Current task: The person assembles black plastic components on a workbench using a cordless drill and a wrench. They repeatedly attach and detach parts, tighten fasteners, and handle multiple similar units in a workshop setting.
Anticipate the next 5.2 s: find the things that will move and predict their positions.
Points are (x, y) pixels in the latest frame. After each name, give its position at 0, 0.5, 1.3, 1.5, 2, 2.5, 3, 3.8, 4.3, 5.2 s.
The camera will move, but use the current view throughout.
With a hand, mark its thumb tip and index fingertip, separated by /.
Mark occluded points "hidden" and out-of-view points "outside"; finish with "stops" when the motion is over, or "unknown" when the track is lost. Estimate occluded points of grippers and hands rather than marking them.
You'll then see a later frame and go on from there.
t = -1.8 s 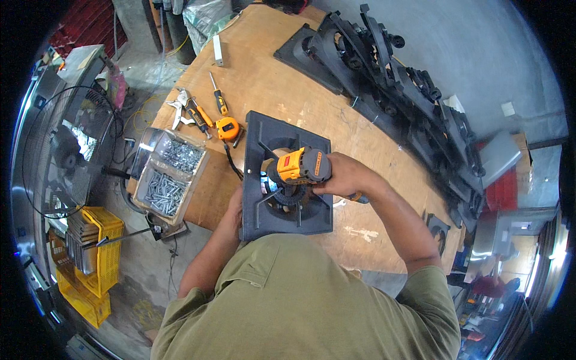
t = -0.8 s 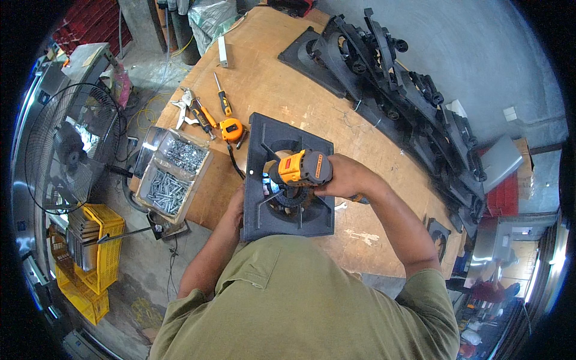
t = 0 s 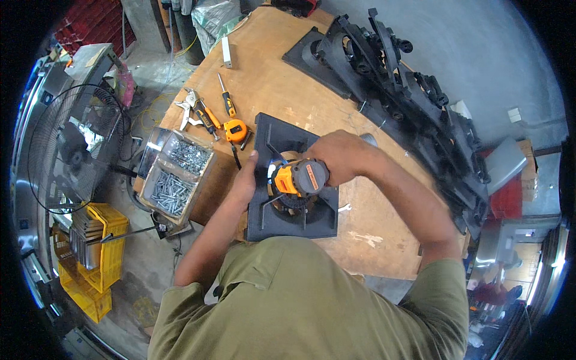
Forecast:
orange cordless drill: (304, 176) (302, 170) (317, 177) (348, 212) (392, 230) stops
black square stove plate with burner: (292, 189) (293, 188) (292, 185) (293, 180) (297, 183) (308, 187) (328, 179) (323, 169) (326, 164) (322, 160)
small silver wrench: (344, 209) (344, 209) (344, 209) (344, 209) (344, 209) (344, 209) (348, 222) (380, 193) (359, 187) (370, 184)
left hand: (252, 152)/(266, 159) (257, 156)/(265, 165) (260, 154)/(264, 160) (262, 172)/(248, 149) (297, 235)/(311, 222) (309, 210)/(326, 194) (336, 169)/(347, 155) (346, 156)/(344, 135) (352, 149)/(340, 136) (343, 141)/(333, 135)
right hand: (328, 181)/(315, 169) (325, 171)/(306, 161) (329, 170)/(308, 160) (356, 203)/(345, 187) (393, 235)/(399, 223) (344, 216)/(351, 200) (343, 221)/(341, 214) (366, 178)/(367, 171) (343, 180)/(344, 181) (353, 179)/(358, 179)

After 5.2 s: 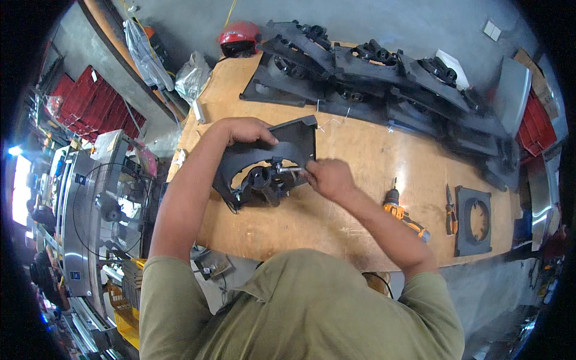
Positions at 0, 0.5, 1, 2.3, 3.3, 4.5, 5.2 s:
small silver wrench: (295, 169) (292, 165) (289, 161) (294, 170) (293, 192) (294, 192) (291, 186)
left hand: (274, 144)/(274, 143) (278, 146)/(280, 146) (280, 145)/(284, 144) (273, 141)/(277, 136) (270, 137)/(270, 123) (276, 143)/(280, 132) (273, 138)/(276, 124)
right hand: (302, 173)/(312, 171) (297, 164)/(300, 161) (302, 166)/(314, 165) (296, 182)/(306, 181) (295, 195)/(299, 195) (294, 196)/(303, 197) (302, 194)/(306, 196)

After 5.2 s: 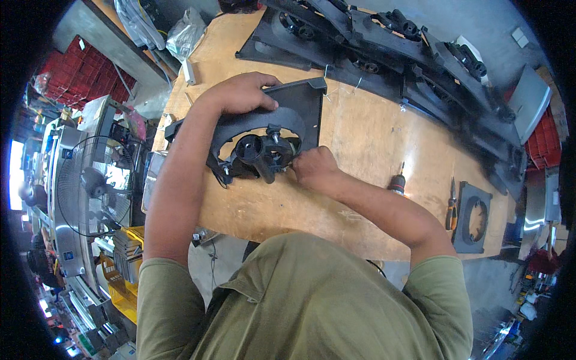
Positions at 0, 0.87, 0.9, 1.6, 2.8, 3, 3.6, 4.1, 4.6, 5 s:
black square stove plate with burner: (265, 137) (264, 143) (263, 142) (253, 130) (231, 117) stops
small silver wrench: (291, 166) (295, 172) (293, 172) (292, 189) (237, 177) (247, 169) (245, 166) (250, 172) (245, 167) (242, 176)
left hand: (272, 107)/(277, 91) (275, 115)/(283, 91) (276, 115)/(282, 90) (232, 100)/(217, 106) (201, 105)/(189, 101) (200, 105)/(190, 103) (203, 105)/(192, 103) (208, 108)/(199, 102) (213, 113)/(212, 117) (211, 112)/(210, 116)
right hand: (301, 172)/(305, 174) (298, 174)/(306, 174) (298, 173)/(306, 173) (290, 194)/(295, 197) (241, 168)/(234, 193) (247, 167)/(250, 186) (243, 165)/(243, 182) (249, 168)/(250, 191) (244, 168)/(254, 178) (247, 171)/(241, 198)

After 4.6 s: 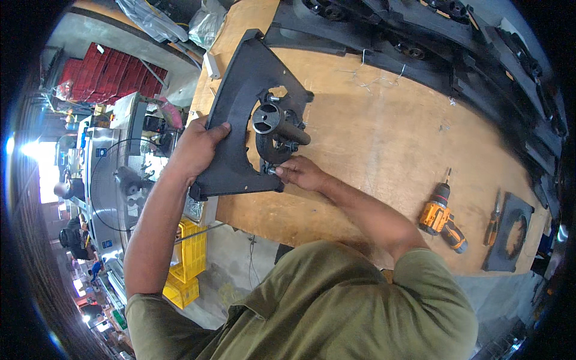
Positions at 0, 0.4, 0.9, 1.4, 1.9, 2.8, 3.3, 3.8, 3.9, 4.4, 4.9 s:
black square stove plate with burner: (256, 123) (254, 125) (256, 124) (261, 122) (262, 128) (301, 96) (302, 103) (299, 102) (298, 98) (292, 90) (292, 91)
small silver wrench: (276, 170) (272, 182) (280, 174) (273, 178) (370, 178) (451, 204) (456, 209) (445, 209) (445, 205) (447, 189) (456, 184)
left hand: (229, 124)/(231, 125) (226, 123)/(228, 125) (227, 132)/(226, 129) (224, 134)/(228, 126) (235, 130)/(241, 124) (282, 122)/(292, 122) (296, 116)/(283, 105) (289, 101)/(280, 86) (286, 97)/(277, 84) (282, 90)/(273, 77) (323, 172)/(321, 156)
right hand: (274, 172)/(287, 180) (277, 177)/(271, 205) (278, 174)/(284, 182) (274, 174)/(278, 194) (367, 183)/(368, 185) (445, 203)/(442, 208) (450, 207)/(452, 211) (442, 209)/(445, 210) (443, 206)/(445, 208) (444, 193)/(447, 195) (396, 123)/(398, 113)

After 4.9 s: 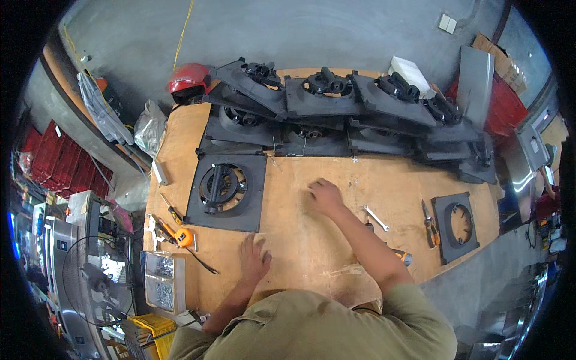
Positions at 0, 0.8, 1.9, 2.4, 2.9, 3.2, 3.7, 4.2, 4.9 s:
thin white wire scrap: hidden (319, 213) outside outside outside outside outside outside outside
left hand: (266, 251)/(260, 238) (266, 246)/(261, 238) (372, 329)/(372, 322) (370, 352)/(369, 347) (351, 353)/(348, 349) (334, 350)/(331, 347) (314, 339)/(313, 334) (323, 340)/(321, 337) (405, 322)/(402, 318)
right hand: (312, 195)/(313, 186) (330, 211)/(339, 211) outside outside outside outside outside outside outside

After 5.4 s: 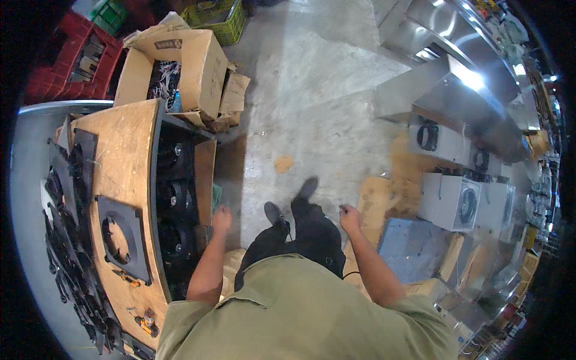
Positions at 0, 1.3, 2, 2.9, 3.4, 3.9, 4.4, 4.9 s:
thin white wire scrap: (342, 209) (297, 173) (297, 172) hidden hidden hidden hidden hidden
brown cardboard scrap: (284, 164) (286, 180) (274, 179) (272, 115) (237, 68) (188, 15) hidden hidden
crumpled brown paper sack: (157, 25) (157, 25) (157, 25) (157, 25) (157, 25) (157, 25) (155, 36) (156, 39)
left hand: (227, 210)/(224, 209) (254, 177)/(252, 178) (256, 142)/(254, 138) (262, 96)/(254, 96) (208, 48)/(213, 62) (140, 81)/(146, 82) (165, 86)/(165, 89) (156, 44)/(156, 48)
right hand: (341, 210)/(341, 207) (283, 170)/(282, 163) (282, 169)/(282, 168) (265, 106)/(263, 105) (208, 50)/(210, 49) (170, 9)/(173, 5) (164, 37)/(166, 35) (179, 28)/(173, 31)

